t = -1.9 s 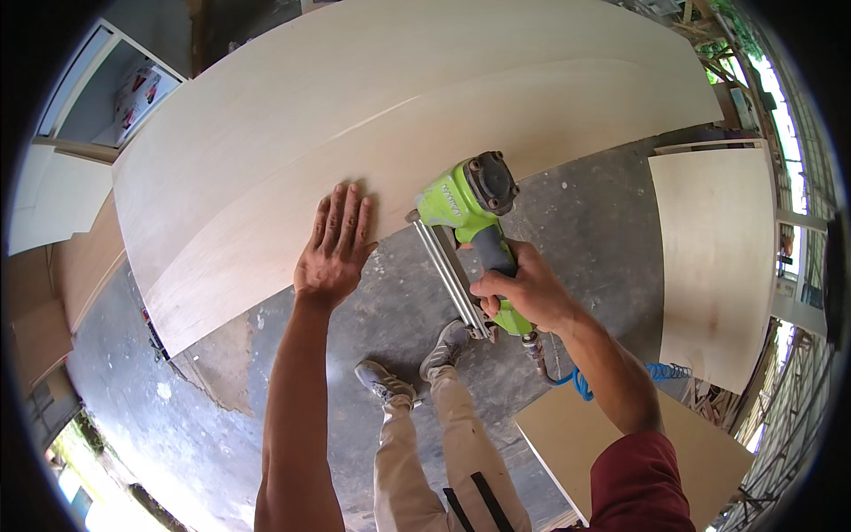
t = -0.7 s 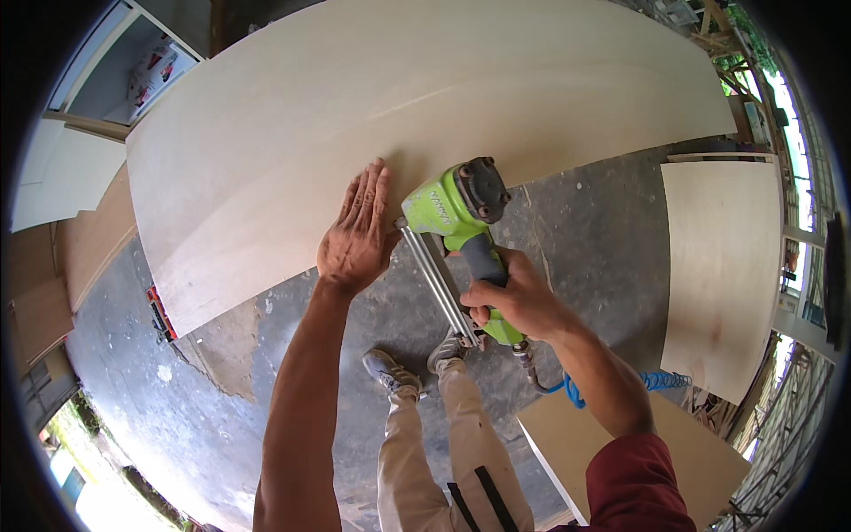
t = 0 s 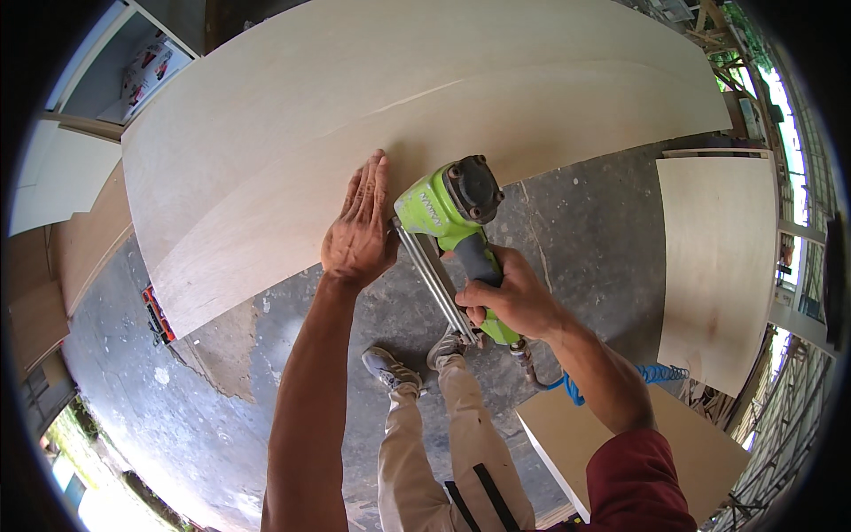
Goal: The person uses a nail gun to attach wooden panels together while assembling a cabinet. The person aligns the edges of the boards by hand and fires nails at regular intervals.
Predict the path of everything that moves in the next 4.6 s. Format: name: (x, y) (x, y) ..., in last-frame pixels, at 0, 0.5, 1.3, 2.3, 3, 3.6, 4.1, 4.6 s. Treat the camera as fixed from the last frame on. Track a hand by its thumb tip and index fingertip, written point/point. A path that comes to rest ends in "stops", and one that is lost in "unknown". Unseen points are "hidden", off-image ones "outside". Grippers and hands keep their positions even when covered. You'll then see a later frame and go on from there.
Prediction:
green pneumatic nail gun: (455, 231) (468, 240) (476, 359) (450, 310) (417, 272) (421, 246) (419, 250) (367, 265)
left hand: (395, 223)/(383, 157) (403, 221)/(386, 157) (198, 324)/(170, 306) (193, 315)/(175, 304) (199, 314)/(183, 306) stops
right hand: (461, 296)/(455, 279) (468, 302)/(461, 275) (475, 397)/(475, 381) (444, 362)/(441, 327) (413, 331)/(411, 285) (424, 303)/(416, 265) (419, 304)/(413, 266) (371, 326)/(367, 285)

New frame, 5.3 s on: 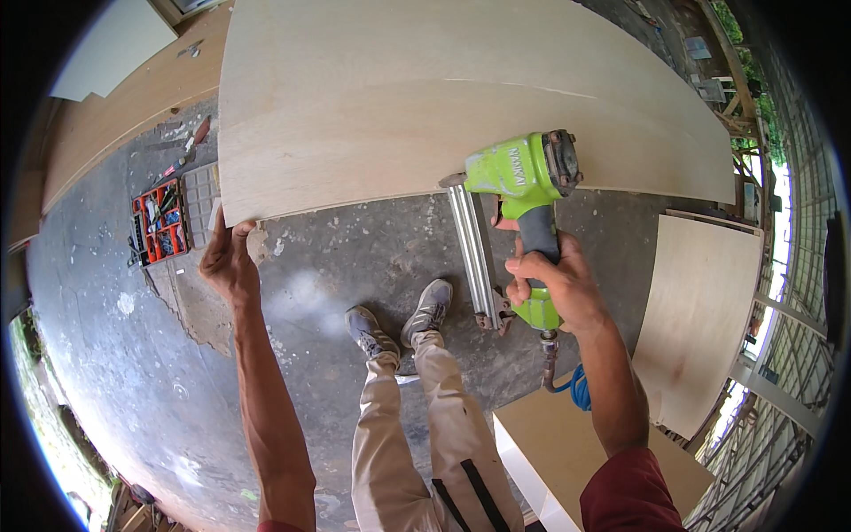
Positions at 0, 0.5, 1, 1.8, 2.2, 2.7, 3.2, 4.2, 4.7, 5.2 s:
green pneumatic nail gun: (519, 206) (520, 208) (468, 207) (466, 203) (418, 207) (406, 208) (399, 214) (344, 214) (329, 212) (293, 214)
left hand: (247, 220)/(224, 206) (251, 221)/(227, 203) (252, 220)/(229, 203) (255, 218)/(230, 201) (262, 215)/(238, 199) (261, 218)/(236, 198) (266, 217)/(241, 198) (273, 213)/(246, 196) stops
right hand: (514, 262)/(501, 230) (514, 264)/(500, 230) (460, 270)/(449, 236) (461, 265)/(451, 235) (413, 275)/(405, 241) (403, 275)/(395, 241) (391, 285)/(386, 251) (341, 286)/(341, 258) (331, 287)/(330, 257) (301, 283)/(307, 264)

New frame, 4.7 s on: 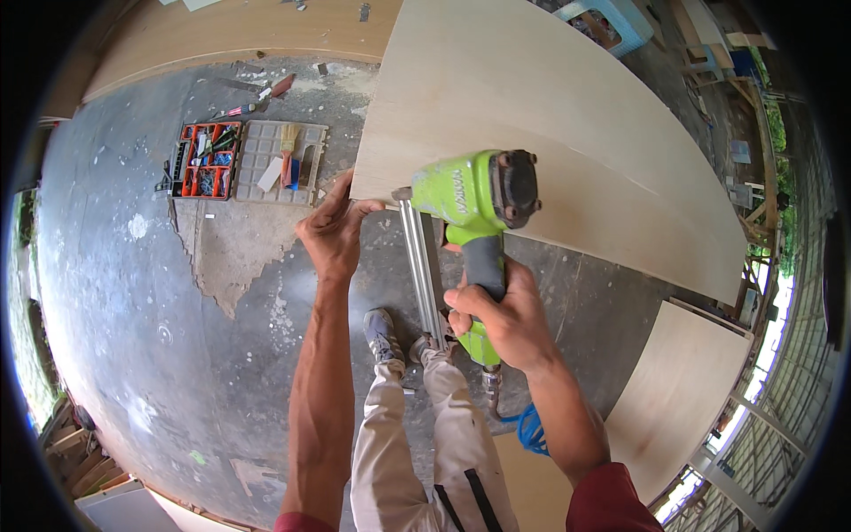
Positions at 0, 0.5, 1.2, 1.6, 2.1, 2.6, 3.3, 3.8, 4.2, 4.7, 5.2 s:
green pneumatic nail gun: (468, 226) (435, 214) (468, 241) (535, 351) (522, 402) (568, 366) (586, 203) (575, 224) (573, 225) (572, 239) (578, 254)
left hand: (375, 199)/(357, 173) (378, 200)/(355, 172) (371, 200)/(353, 173) (350, 207)/(337, 176) (335, 145)/(325, 148) (359, 105)/(347, 108) (399, 55)/(374, 55) (401, 51)/(386, 43) (390, 43)/(365, 49) (391, 37)/(362, 50) (403, 45)/(374, 57)
right hand: (453, 292)/(450, 264) (425, 280)/(427, 264) (446, 298)/(449, 272) (525, 384)/(544, 366) (516, 440)/(519, 428) (559, 394)/(577, 382) (566, 221)/(592, 220) (549, 244)/(579, 238) (545, 242)/(575, 241) (549, 262)/(578, 247) (557, 274)/(585, 257)

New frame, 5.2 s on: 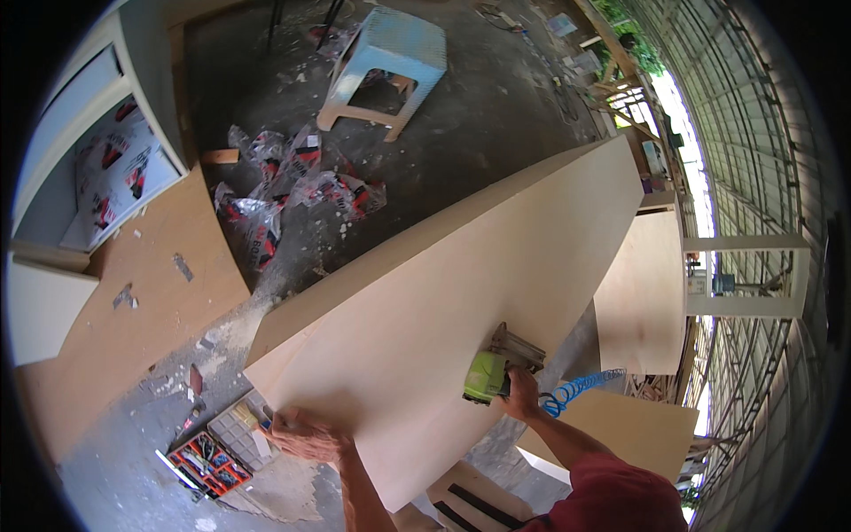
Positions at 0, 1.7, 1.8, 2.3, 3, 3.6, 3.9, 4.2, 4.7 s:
green pneumatic nail gun: (499, 370) (500, 338) (472, 336) (288, 346) (279, 344) (300, 364) (305, 370) (307, 371) (334, 388)
left hand: (293, 407)/(279, 414) (337, 425)/(314, 423) (327, 412)/(306, 410) (334, 393)/(302, 399) stops
right hand: (494, 393)/(505, 374) (504, 365)/(510, 350) (481, 368)/(489, 359) (321, 369)/(334, 358) (313, 368)/(304, 353) (331, 390)/(321, 373) (337, 395)/(327, 380) (339, 396)/(329, 382) (369, 410)/(349, 397)

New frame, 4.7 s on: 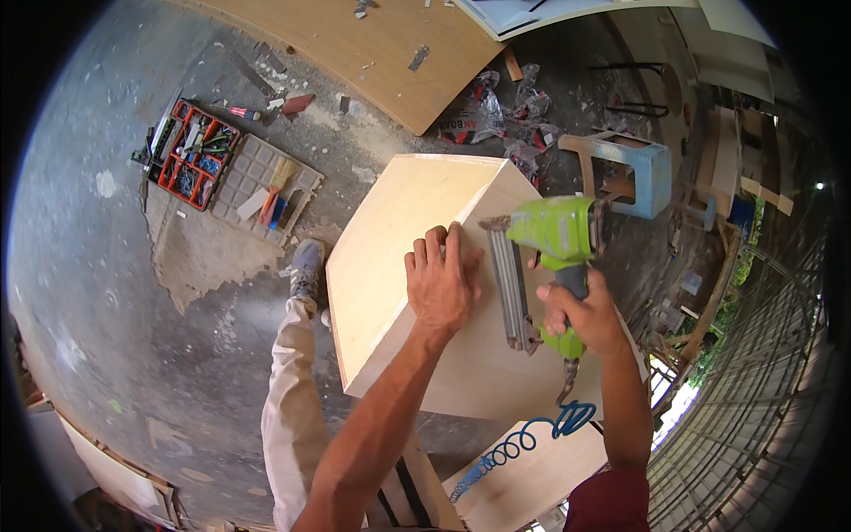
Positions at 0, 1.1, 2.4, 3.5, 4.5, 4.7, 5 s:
green pneumatic nail gun: (545, 254) (523, 276) (492, 338) (467, 354) (445, 382) (437, 395) (442, 389)
left hand: (472, 256)/(457, 226) (421, 296)/(419, 283) (413, 309)/(405, 302) (376, 356)/(371, 352) (360, 379)/(357, 374) stops
right hand: (544, 292)/(534, 270) (517, 313)/(509, 294) (479, 375)/(482, 358) (460, 395)/(465, 369) (436, 423)/(439, 393) (430, 428)/(432, 412) (432, 426)/(436, 409)

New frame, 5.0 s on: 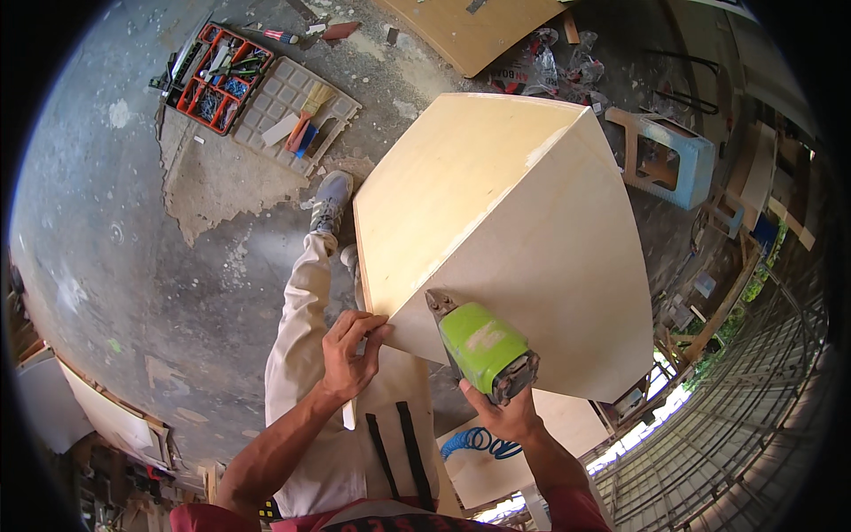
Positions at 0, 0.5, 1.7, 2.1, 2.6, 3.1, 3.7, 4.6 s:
green pneumatic nail gun: (481, 346) (480, 344) (450, 371) (445, 372) (447, 373) (447, 380) (425, 389) (437, 408)
left hand: (386, 330)/(384, 321) (385, 329)/(383, 321) (383, 339)/(374, 332) (383, 339)/(374, 331) (383, 338)/(373, 330) (382, 338)/(372, 330) (379, 343)/(370, 328) (377, 335)/(363, 319)
right hand: (465, 386)/(472, 367) (463, 384)/(467, 369) (436, 414)/(435, 397) (438, 417)/(434, 403) (438, 422)/(435, 405) (436, 423)/(436, 403) (422, 434)/(428, 398) (423, 440)/(445, 405)

